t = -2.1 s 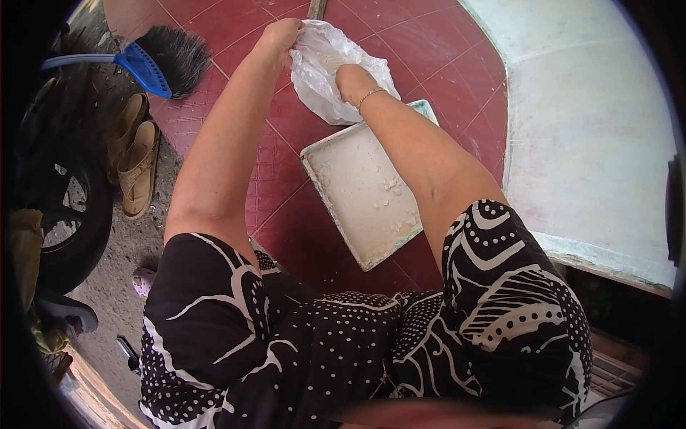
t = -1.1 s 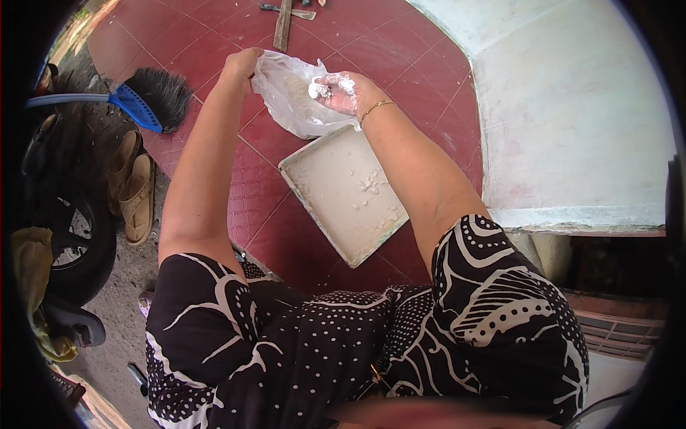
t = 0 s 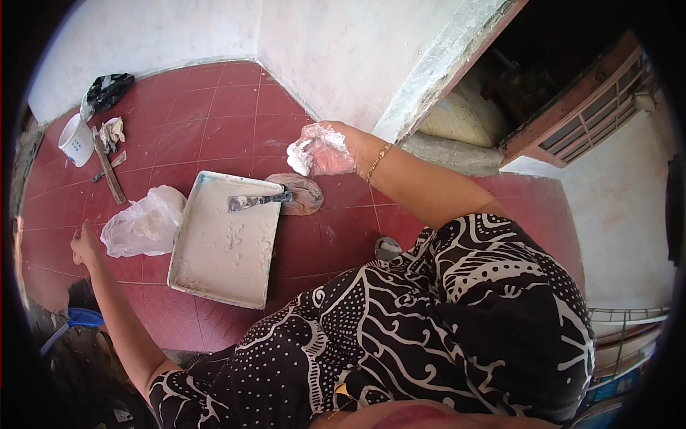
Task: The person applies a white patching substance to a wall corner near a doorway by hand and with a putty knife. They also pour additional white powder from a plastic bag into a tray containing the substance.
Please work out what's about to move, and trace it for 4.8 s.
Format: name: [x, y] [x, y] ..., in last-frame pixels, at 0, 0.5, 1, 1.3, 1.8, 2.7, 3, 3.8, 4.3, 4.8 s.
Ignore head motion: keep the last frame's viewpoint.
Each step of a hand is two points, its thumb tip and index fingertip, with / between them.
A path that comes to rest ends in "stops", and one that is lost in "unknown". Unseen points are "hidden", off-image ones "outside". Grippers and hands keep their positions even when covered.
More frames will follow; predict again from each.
left hand: [85, 217]/[78, 229] [87, 203]/[79, 214] [84, 214]/[81, 223] [86, 208]/[82, 215] [99, 231]/[100, 234] [122, 223]/[112, 209] [122, 221]/[113, 209] [117, 228]/[109, 217] [118, 226]/[110, 214] [117, 224]/[109, 212]
right hand: [302, 127]/[307, 138] [479, 61]/[466, 58] [488, 47]/[477, 43] [382, 70]/[373, 72] [179, 156]/[178, 160] [154, 210]/[156, 206] [152, 211]/[156, 206] [162, 201]/[162, 199] [271, 193]/[270, 187] [264, 188]/[264, 190]

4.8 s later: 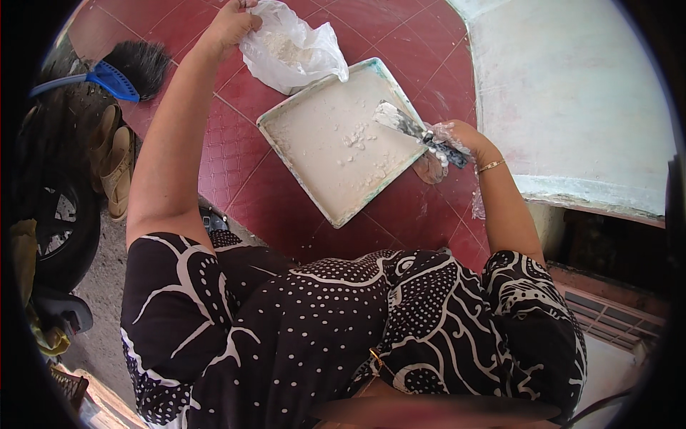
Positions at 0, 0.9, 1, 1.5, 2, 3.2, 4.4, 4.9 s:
white plastic bag of powder: [288, 49] [288, 54] [289, 57] [299, 73] [289, 54] [287, 55] [308, 59] [308, 59]
putty knife with dark handle: [422, 134] [365, 69] [344, 60] [337, 68] [331, 76] [381, 61] [634, 268] [636, 247]
left hand: [258, 18]/[257, 1] [271, 42]/[288, 10] [275, 44]/[291, 10] [310, 47]/[330, 10] [276, 40]/[287, 6] [253, 17]/outside outside outside
right hand: [433, 135]/[427, 135] [383, 72]/[371, 70] [358, 57]/[353, 60] [313, 63]/[318, 61] [338, 68]/[340, 73] [409, 65]/[394, 59] [632, 271]/[630, 265] [635, 250]/[633, 249]

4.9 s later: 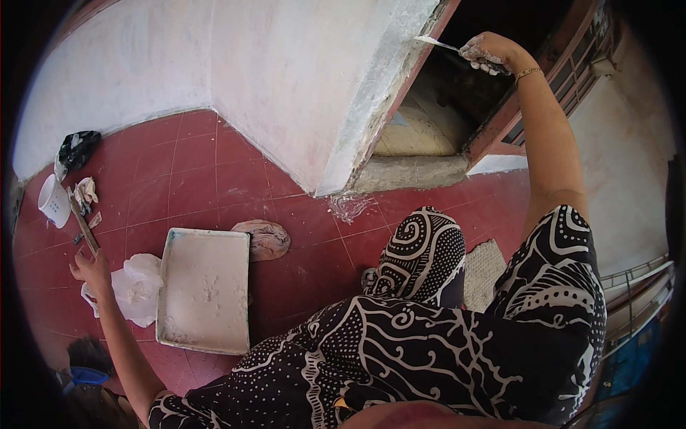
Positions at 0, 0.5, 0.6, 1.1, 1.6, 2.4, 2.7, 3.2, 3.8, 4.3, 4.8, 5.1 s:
putty knife with dark handle: [461, 51] [458, 48] [458, 48] [457, 41] [445, 48] [428, 61] [429, 52] [417, 63] [408, 79] [413, 65] [397, 110] [406, 64]
left hand: [94, 246]/[78, 243] [98, 248]/[83, 247] [99, 246]/[85, 244] [104, 241]/[90, 238] [106, 244]/[91, 240] [105, 256]/[94, 252] [98, 263]/[87, 257] [100, 256]/[87, 246] [113, 271]/[98, 257] [124, 278]/[109, 266] [126, 284]/[112, 272] [132, 281]/[119, 269]
right hand: [467, 52]/[466, 54] [466, 50]/[461, 51] [465, 49]/[462, 51] [470, 42]/[471, 49] [447, 15]/[453, 22] [429, 72]/[435, 58] [419, 71]/[436, 54] [414, 75]/[426, 61] [403, 94]/[418, 79] [402, 77]/[407, 70] [392, 119]/[395, 109] [397, 71]/[404, 67]

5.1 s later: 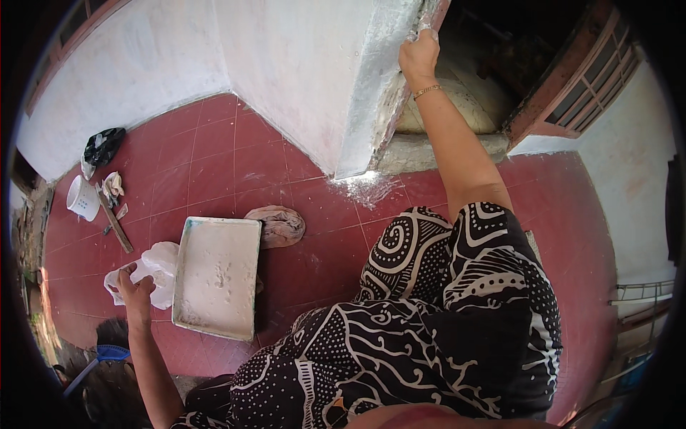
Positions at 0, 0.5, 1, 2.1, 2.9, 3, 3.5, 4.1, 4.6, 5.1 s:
putty knife with dark handle: [420, 30] [431, 38] [419, 45] [411, 157] [406, 184] [402, 185] [367, 190] [390, 190] [376, 210] [353, 205]
left hand: [145, 274]/[134, 263] [146, 279]/[136, 268] [148, 283]/[138, 272] [159, 295]/[151, 284] [191, 298]/[175, 287] [200, 297]/[186, 288] [227, 299]/[212, 293] [228, 304]/[212, 298] stops
right hand: [409, 39]/[418, 34] [422, 53]/[426, 49] [412, 57]/[416, 48] [414, 160]/[411, 161] [403, 181]/[410, 186] [403, 180]/[409, 185] [374, 183]/[377, 183] [394, 186]/[399, 190] [376, 211]/[375, 215] [350, 201]/[350, 203]

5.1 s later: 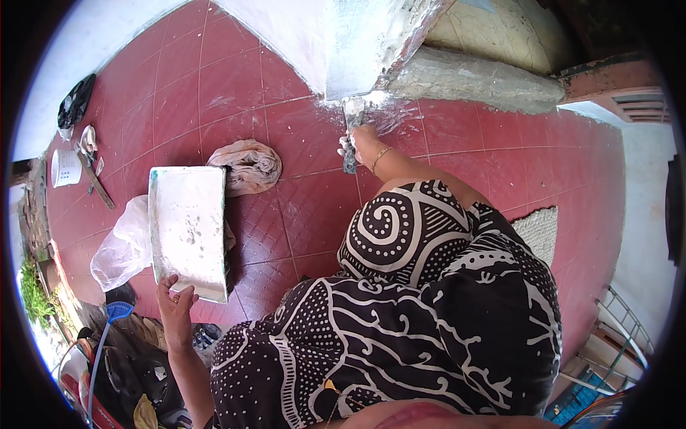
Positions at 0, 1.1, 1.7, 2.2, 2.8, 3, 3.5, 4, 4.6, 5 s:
putty knife with dark handle: [352, 131] [376, 127] [419, 117] outside outside outside outside [457, 25] [449, 45] [199, 156]
left hand: [187, 286]/[175, 273] [190, 284]/[179, 272] [178, 284]/[160, 264] [164, 288]/[142, 268] [167, 301]/[142, 283] [170, 301]/[144, 283] [175, 299]/[149, 279] [175, 296]/[149, 275] [134, 310]/[111, 286] [123, 296]/[122, 287]
right hand: [348, 125]/[347, 128] [373, 120]/[372, 123] [427, 118]/[419, 115] outside outside [421, 8]/[431, 1] outside [442, 40]/[451, 26] [437, 54]/[439, 52] [219, 158]/[218, 150]

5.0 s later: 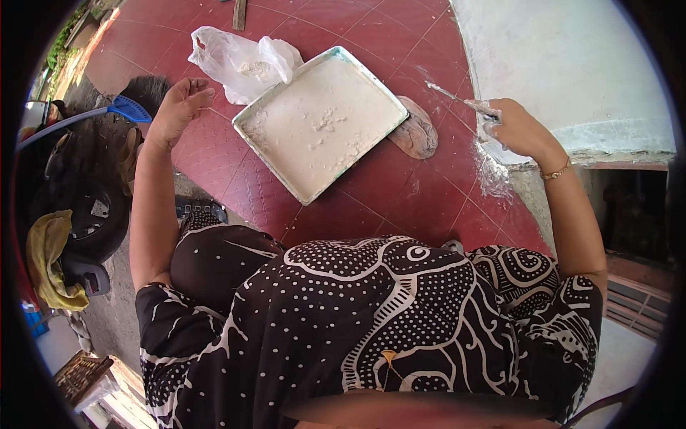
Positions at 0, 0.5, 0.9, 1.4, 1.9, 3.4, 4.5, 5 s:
putty knife with dark handle: [465, 102] [364, 101] [349, 107] [414, 106] [647, 180] [577, 165] [615, 154] [648, 161]
left hand: [211, 86]/[209, 81] [219, 98]/[221, 94] [230, 96]/[233, 92] [250, 99]/[251, 94] [250, 109]/[251, 105] [307, 128]/[310, 110] [334, 146]/[334, 128] [326, 142]/[326, 123]
right hand: [488, 123]/[477, 114] [363, 111]/[366, 110] [361, 115]/[362, 115] [420, 103]/[405, 104] [656, 174]/[654, 161] [571, 170]/[573, 168] [608, 155]/[611, 151] [638, 170]/[642, 164]

